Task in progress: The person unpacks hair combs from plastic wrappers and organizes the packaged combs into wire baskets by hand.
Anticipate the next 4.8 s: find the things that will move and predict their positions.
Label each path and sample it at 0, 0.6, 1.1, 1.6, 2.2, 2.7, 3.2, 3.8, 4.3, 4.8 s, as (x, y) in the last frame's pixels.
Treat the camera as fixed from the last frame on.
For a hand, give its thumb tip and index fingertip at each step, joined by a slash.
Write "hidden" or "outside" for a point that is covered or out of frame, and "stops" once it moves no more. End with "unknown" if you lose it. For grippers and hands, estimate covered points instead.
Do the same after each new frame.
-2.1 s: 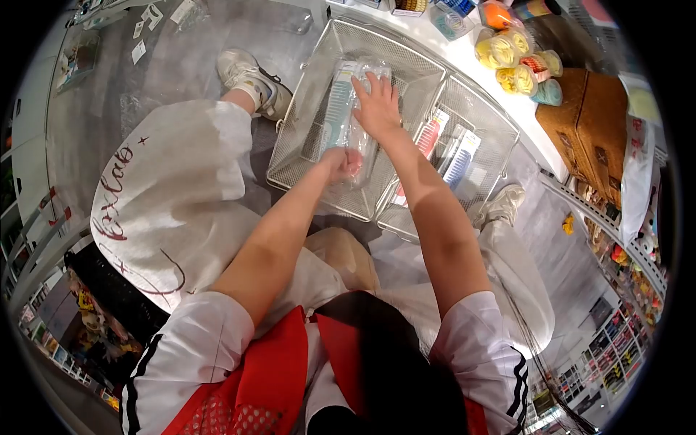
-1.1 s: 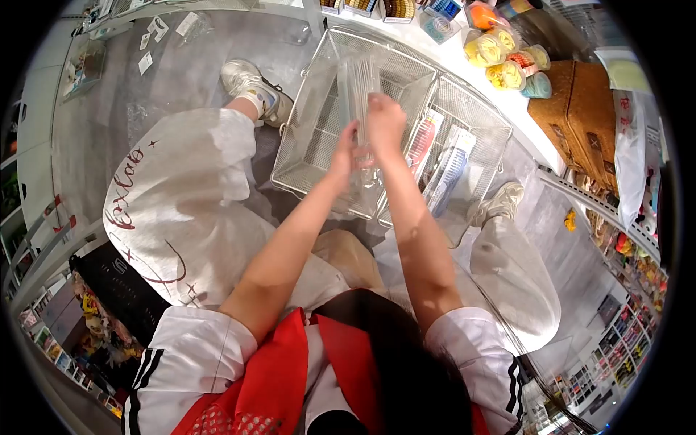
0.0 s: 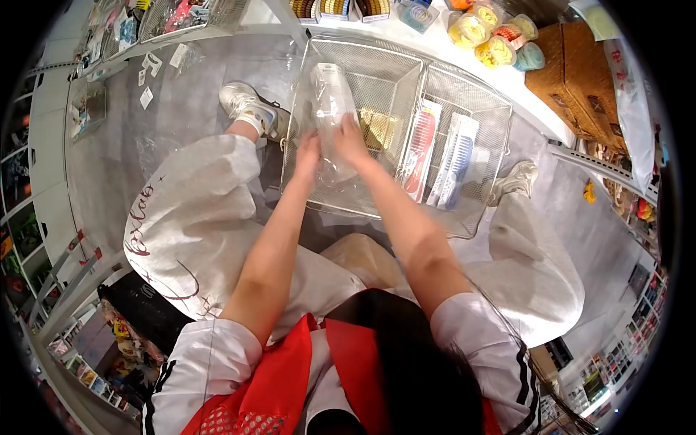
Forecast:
clear plastic bag of packaged pink and teal combs: (334, 117) (351, 122) (350, 133) (348, 130) (344, 131) (351, 128) (344, 123) (345, 115) (344, 125) (344, 125)
left hand: (319, 137)/(314, 132) (344, 140)/(335, 128) (325, 148)/(316, 135) (324, 180)/(304, 168) (318, 169)/(309, 170) (351, 177)/(353, 173) (306, 146)/(310, 141) (332, 166)/(332, 142) (354, 172)/(350, 170) (359, 180)/(358, 150)
right hand: (335, 129)/(347, 111) (352, 131)/(359, 105) (323, 79)/(308, 75) (351, 75)/(341, 74) (345, 93)/(340, 95) (371, 118)/(371, 118) (351, 104)/(368, 81) (337, 106)/(341, 94) (330, 91)/(343, 83) (360, 73)/(357, 78)

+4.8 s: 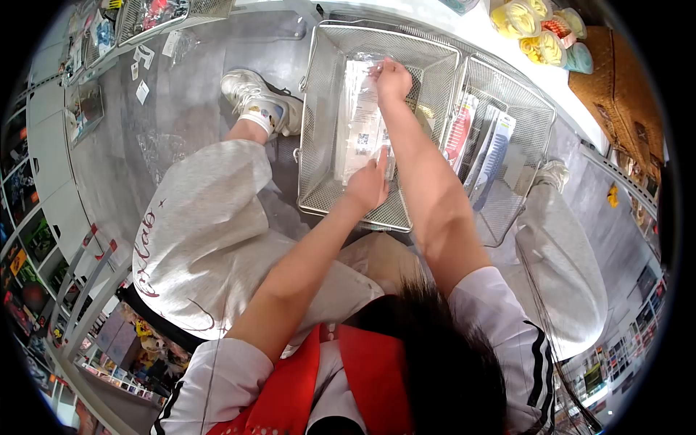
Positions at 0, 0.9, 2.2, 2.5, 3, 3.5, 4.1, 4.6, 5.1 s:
clear plastic bag of packaged pink and teal combs: (365, 120) (369, 119) (357, 153) (356, 162) (333, 174) (338, 177) (341, 192) (338, 217) (340, 212)
left hand: (383, 182)/(381, 148) (365, 164)/(383, 116) (341, 173)/(349, 115) (351, 178)/(353, 126) (330, 104)/(358, 113) (358, 131)/(367, 122) (351, 140)/(359, 146) (347, 177)/(355, 175) (363, 208)/(364, 150)
right hand: (383, 58)/(380, 63) (369, 146)/(383, 145) (390, 171)/(400, 130) (369, 178)/(374, 131) (369, 178)/(364, 169) (379, 158)/(377, 148) (359, 159)/(377, 129) (363, 249)/(329, 209) (364, 223)/(351, 188)

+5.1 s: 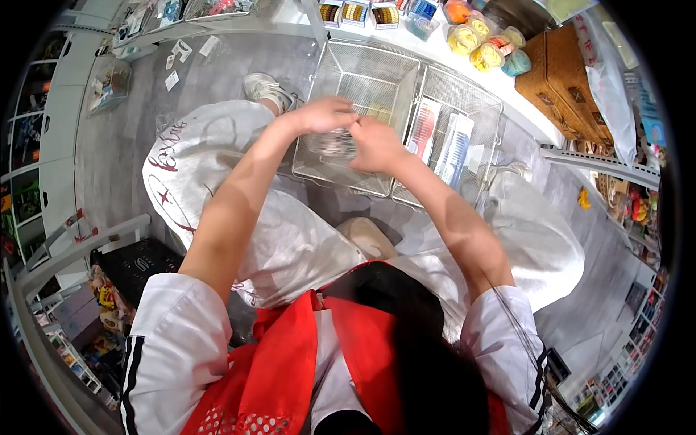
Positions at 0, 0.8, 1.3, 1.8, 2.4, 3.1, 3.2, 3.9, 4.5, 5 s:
clear plastic bag of packaged pink and teal combs: (338, 144) (343, 101) (360, 76) (374, 79) (376, 80) (382, 84) (386, 85) (410, 85) (430, 134) (438, 139)
left hand: (357, 131)/(357, 105) (305, 52)/(326, 33) (347, 63)/(353, 66) (360, 75)/(354, 61) (360, 79)/(359, 70) (363, 75)/(362, 65) (360, 73)/(360, 65) (385, 122)/(390, 79) (407, 144)/(406, 95) (425, 65)/(440, 75)
right hand: (355, 157)/(348, 123) (368, 140)/(367, 106) (380, 89)/(380, 86) (379, 95)/(384, 79) (385, 97)/(388, 77) (390, 101)/(402, 83) (393, 101)/(402, 86) (412, 133)/(427, 90) (495, 93)/(484, 87) (523, 92)/(496, 88)

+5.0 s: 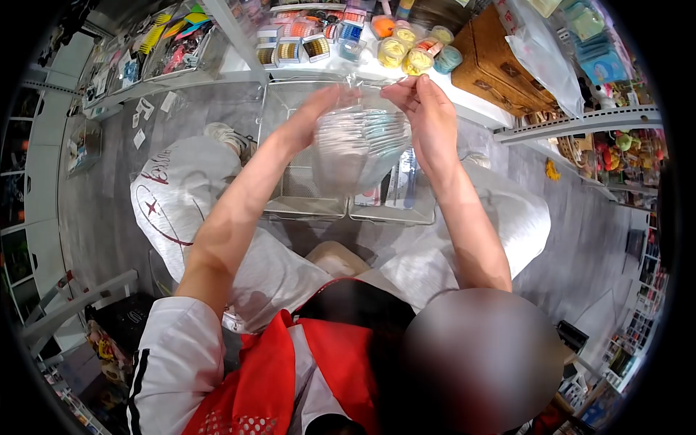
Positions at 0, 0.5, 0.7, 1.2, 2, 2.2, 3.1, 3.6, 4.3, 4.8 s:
clear plastic bag of packaged pink and teal combs: (361, 145) (364, 138) (358, 137) (352, 142) (346, 102) (346, 108) (404, 343) (392, 323) (375, 312) (365, 379)
left hand: (336, 84)/(357, 89) (314, 66)/(319, 75) (304, 64)/(308, 79) (303, 125)/(307, 117) outside outside (379, 315)/(364, 265) (433, 235)/(425, 222) (301, 201)/(295, 198) (270, 346)/(277, 335)
right hand: (425, 78)/(400, 83) (426, 110)/(402, 74) (388, 160)/(400, 83) (381, 134)/(392, 107) (423, 117)/(374, 85) (404, 100)/(363, 84) (444, 335)/(437, 296) (485, 355)/(519, 353) (453, 249)/(459, 253) (447, 375)/(449, 368)

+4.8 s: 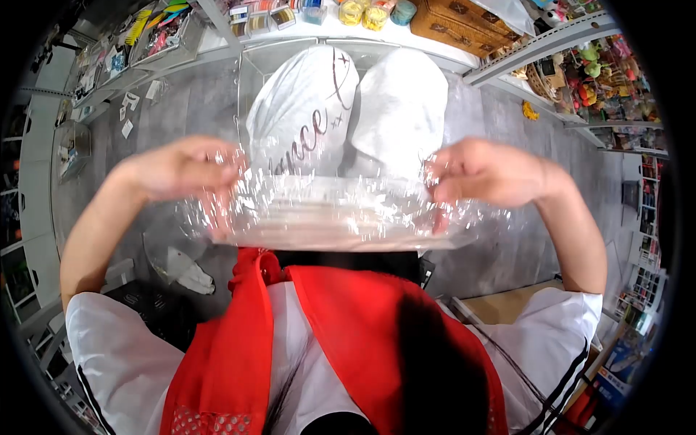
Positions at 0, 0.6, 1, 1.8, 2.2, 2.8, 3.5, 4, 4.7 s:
clear plastic bag of packaged pink and teal combs: (337, 212) (352, 209) (360, 196) (340, 184) (336, 178) (304, 56) (334, 62) (338, 61) (335, 67)
left hand: (232, 174)/(242, 179) (212, 187)/(218, 208) (229, 191)/(234, 213) (244, 223)/(258, 197) (279, 234)/(279, 173) (276, 93)/(247, 26) outside outside outside
right hand: (434, 200)/(437, 202) (477, 214)/(478, 210) (474, 186)/(472, 194) (443, 186)/(435, 170) (419, 190)/(393, 163) (418, 80)/(483, 14) (393, 52)/outside unknown

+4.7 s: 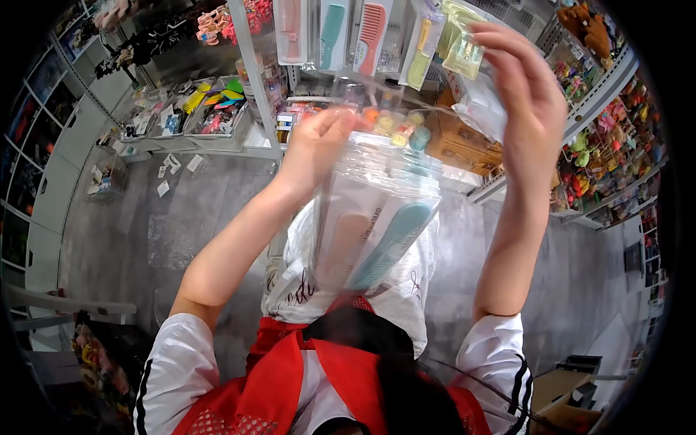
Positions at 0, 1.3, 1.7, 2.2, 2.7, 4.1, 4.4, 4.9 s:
clear plastic bag of packaged pink and teal combs: (372, 217) (370, 208) (378, 197) (380, 210) (383, 235) (342, 259) (340, 260) (337, 265)
left hand: (350, 112)/(363, 126) (352, 135)/(357, 142) (355, 127)/(346, 137) (371, 170)/(370, 154) (381, 194)/(396, 166) (345, 206)/(354, 198) (340, 207)/(345, 198) (318, 249)/(327, 224)
right hand: (482, 56)/(477, 32) (418, 148)/(415, 148) (431, 155)/(427, 158) (386, 163)/(404, 176) (397, 199)/(401, 178) (362, 201)/(372, 198) (372, 200)/(378, 205) (382, 236)/(387, 217)

